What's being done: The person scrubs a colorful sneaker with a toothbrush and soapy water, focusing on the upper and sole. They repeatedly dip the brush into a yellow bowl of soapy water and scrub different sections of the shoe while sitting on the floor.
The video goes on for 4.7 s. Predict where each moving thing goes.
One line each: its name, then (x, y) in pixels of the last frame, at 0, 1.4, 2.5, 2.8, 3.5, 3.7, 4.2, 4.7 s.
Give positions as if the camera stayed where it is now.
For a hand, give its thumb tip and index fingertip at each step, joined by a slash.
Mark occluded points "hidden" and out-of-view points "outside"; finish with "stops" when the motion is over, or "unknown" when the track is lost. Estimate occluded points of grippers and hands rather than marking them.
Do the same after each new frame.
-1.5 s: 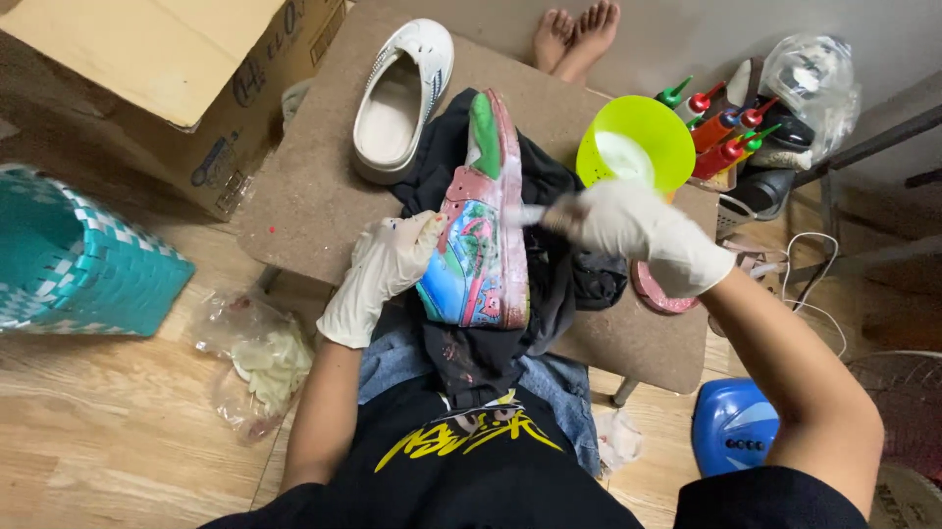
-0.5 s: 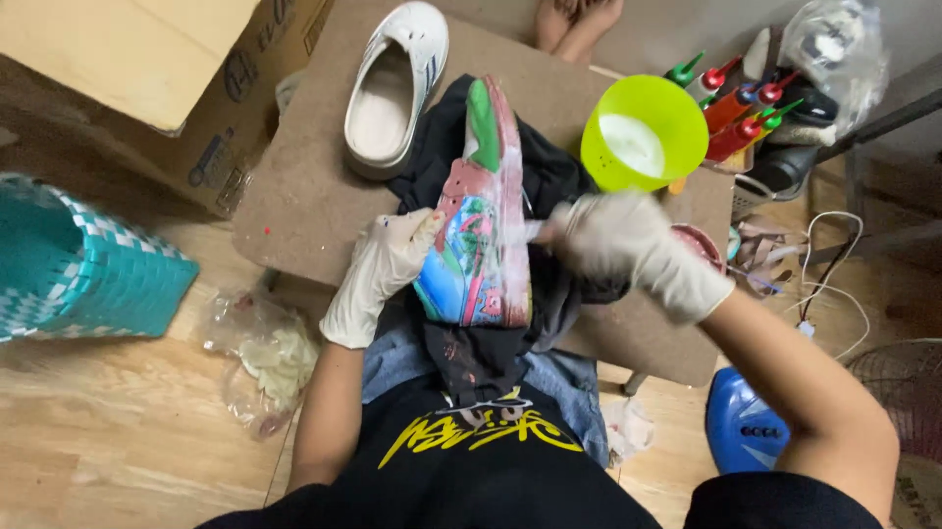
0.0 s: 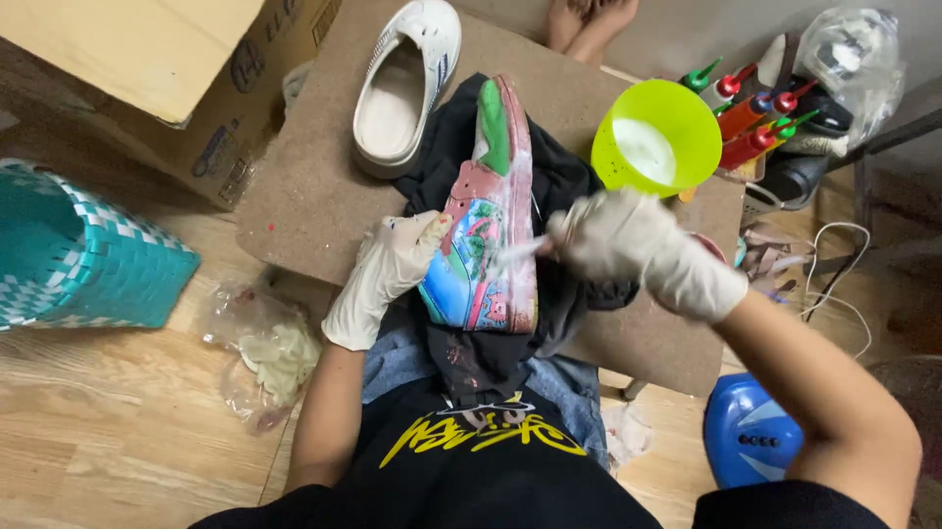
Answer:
white toothbrush: (527, 248) (553, 219) (555, 234) (544, 218) (556, 216) (533, 221) (544, 225) (547, 191)
left hand: (448, 219)/(435, 236) (450, 223)/(445, 233) (450, 220)/(438, 235) (442, 221)/(430, 237) (426, 225)/(420, 229) (423, 226)/(415, 234) (415, 216)/(411, 231) (427, 223)/(420, 235)
right hand: (547, 248)/(582, 236) (570, 225)/(598, 229) (581, 233)/(604, 238) (582, 211)/(598, 214) (580, 227)/(591, 231) (559, 239)/(562, 234) (562, 240)/(564, 245) (565, 216)/(565, 209)

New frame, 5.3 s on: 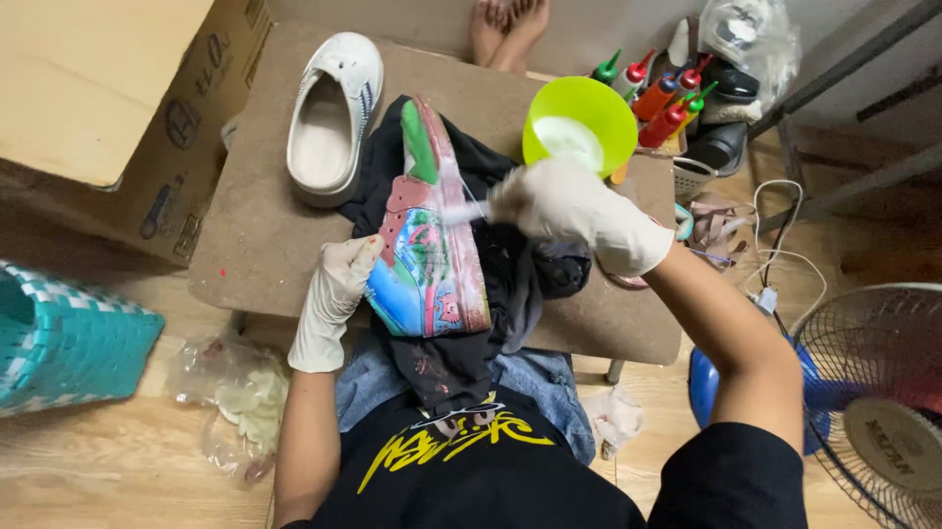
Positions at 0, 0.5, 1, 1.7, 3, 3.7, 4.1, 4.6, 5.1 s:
white toothbrush: (471, 212) (472, 208) (463, 218) (465, 215) (460, 195) (467, 210) (466, 216) (457, 231) (466, 233)
right hand: (500, 215)/(499, 207) (516, 192)/(498, 190) (493, 205)/(487, 197) (502, 197)/(492, 190) (485, 204)/(481, 188) (502, 218)/(487, 205) (508, 216)/(490, 206) (486, 236)/(480, 223) (492, 232)/(487, 218)

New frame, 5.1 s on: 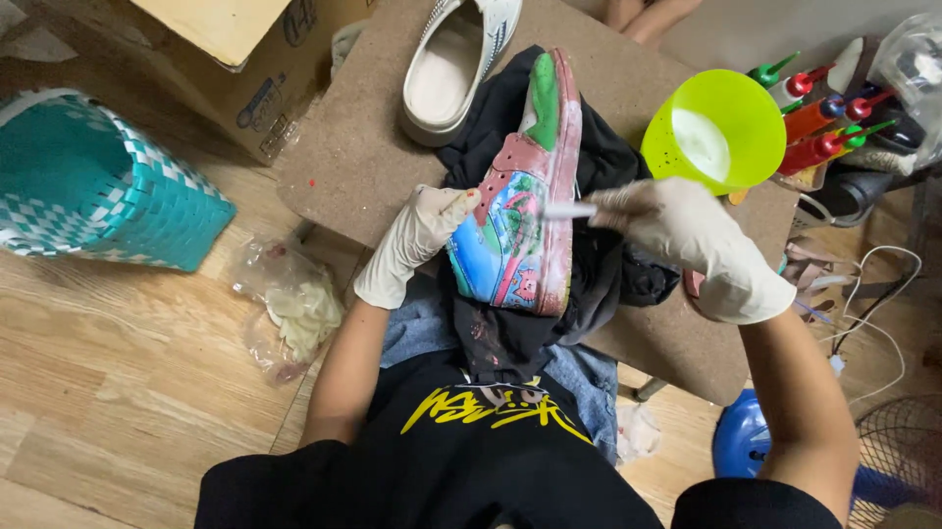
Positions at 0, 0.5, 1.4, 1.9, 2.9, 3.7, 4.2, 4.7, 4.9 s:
colorful painted sneaker: (523, 198) (522, 196) (521, 192) (521, 194) (502, 183) (515, 176) (509, 188) (511, 207) (509, 217)
white toothbrush: (573, 210) (583, 196) (579, 188) (568, 212) (552, 142) (590, 132) (563, 200) (589, 173) (560, 235)
left hand: (475, 196)/(459, 220) (473, 195)/(458, 217) (472, 192)/(455, 216) (472, 192)/(455, 217) (442, 192)/(435, 200) (478, 157)/(468, 178) (469, 153)/(469, 183) (484, 163)/(485, 196) (483, 168)/(482, 198)
right hand: (604, 217)/(600, 201) (614, 205)/(612, 190) (612, 201)/(607, 185) (601, 216)/(595, 198) (595, 158)/(580, 143) (630, 154)/(623, 147) (584, 203)/(586, 199) (602, 189)/(598, 204) (582, 232)/(580, 241)

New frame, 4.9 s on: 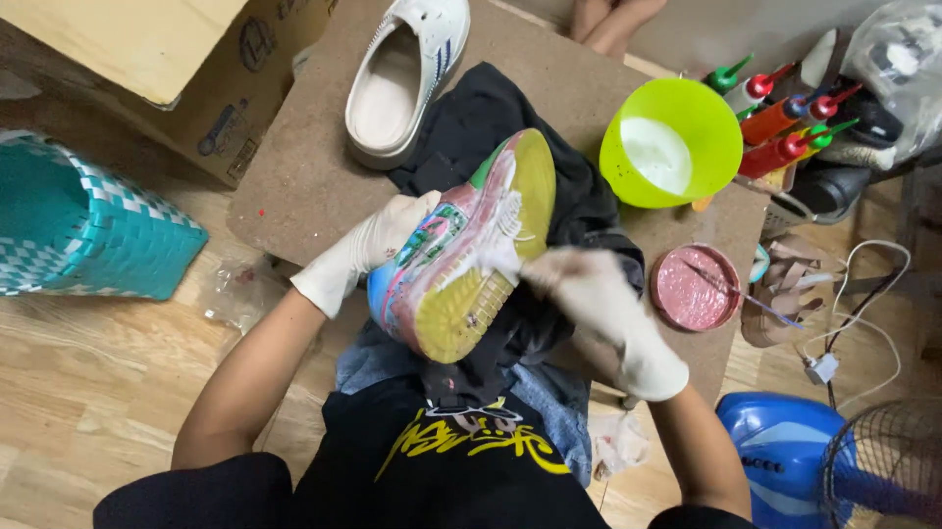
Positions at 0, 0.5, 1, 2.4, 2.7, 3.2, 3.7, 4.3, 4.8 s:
white toothbrush: (515, 264) (522, 244) (531, 206) (530, 272) (549, 261) (543, 267) (514, 285) (506, 302) (482, 320)
left hand: (436, 200)/(440, 228) (438, 204)/(422, 224) (433, 208)/(418, 214) (433, 200)/(421, 227) (433, 200)/(418, 226) (432, 202)/(418, 227) (427, 202)/(415, 224) stops
right hand: (535, 261)/(536, 269) (536, 233)/(542, 236) (538, 212)/(548, 231) (537, 288)/(533, 298) (547, 285)/(544, 293) (535, 287)/(535, 310) (508, 299)/(508, 308) (518, 314)/(517, 329) (508, 327)/(503, 325)

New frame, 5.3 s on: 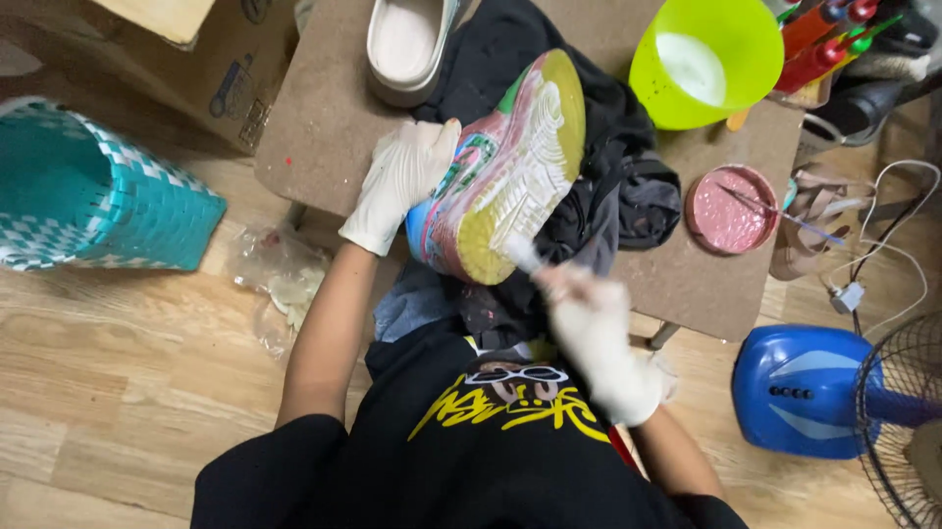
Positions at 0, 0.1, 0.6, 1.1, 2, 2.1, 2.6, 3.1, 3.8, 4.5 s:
white toothbrush: (530, 262) (526, 267) (533, 258) (542, 251) (568, 236) (568, 245) (548, 235) (561, 203) (566, 223) (503, 247)
right hand: (551, 270)/(546, 270) (546, 274)/(542, 276) (555, 268)/(559, 274) (554, 272)/(566, 277) (582, 271)/(604, 293) (589, 270)/(603, 285) (571, 258)/(581, 269) (573, 231)/(577, 240) (565, 241)/(566, 245) (530, 249)/(526, 244)

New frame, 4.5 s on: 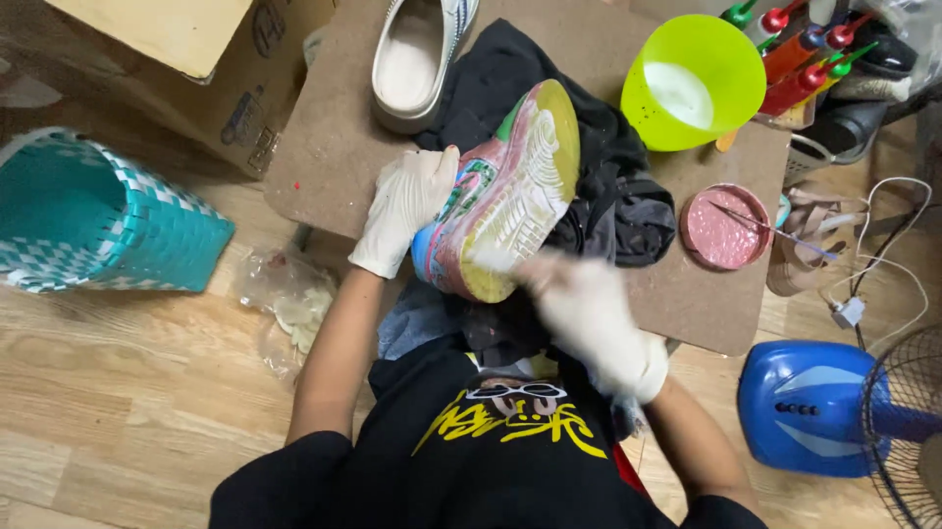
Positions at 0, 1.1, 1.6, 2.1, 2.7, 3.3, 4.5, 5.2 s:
white toothbrush: (505, 262) (526, 254) (519, 271) (533, 267) (524, 256) (559, 200) (586, 154) (552, 218)
left hand: (454, 157)/(444, 164) (452, 167)/(443, 168) (450, 164)/(442, 164) (448, 163)/(442, 161) (449, 169)/(439, 171) (455, 166)/(448, 171) (446, 167)/(448, 193) (452, 160)/(459, 164)
right hand: (531, 262)/(527, 258) (534, 269)/(540, 277) (537, 278)/(535, 285) (549, 278)/(547, 279) (545, 243)/(545, 246) (570, 200)/(586, 217) (616, 168)/(621, 190) (573, 219)/(579, 221)

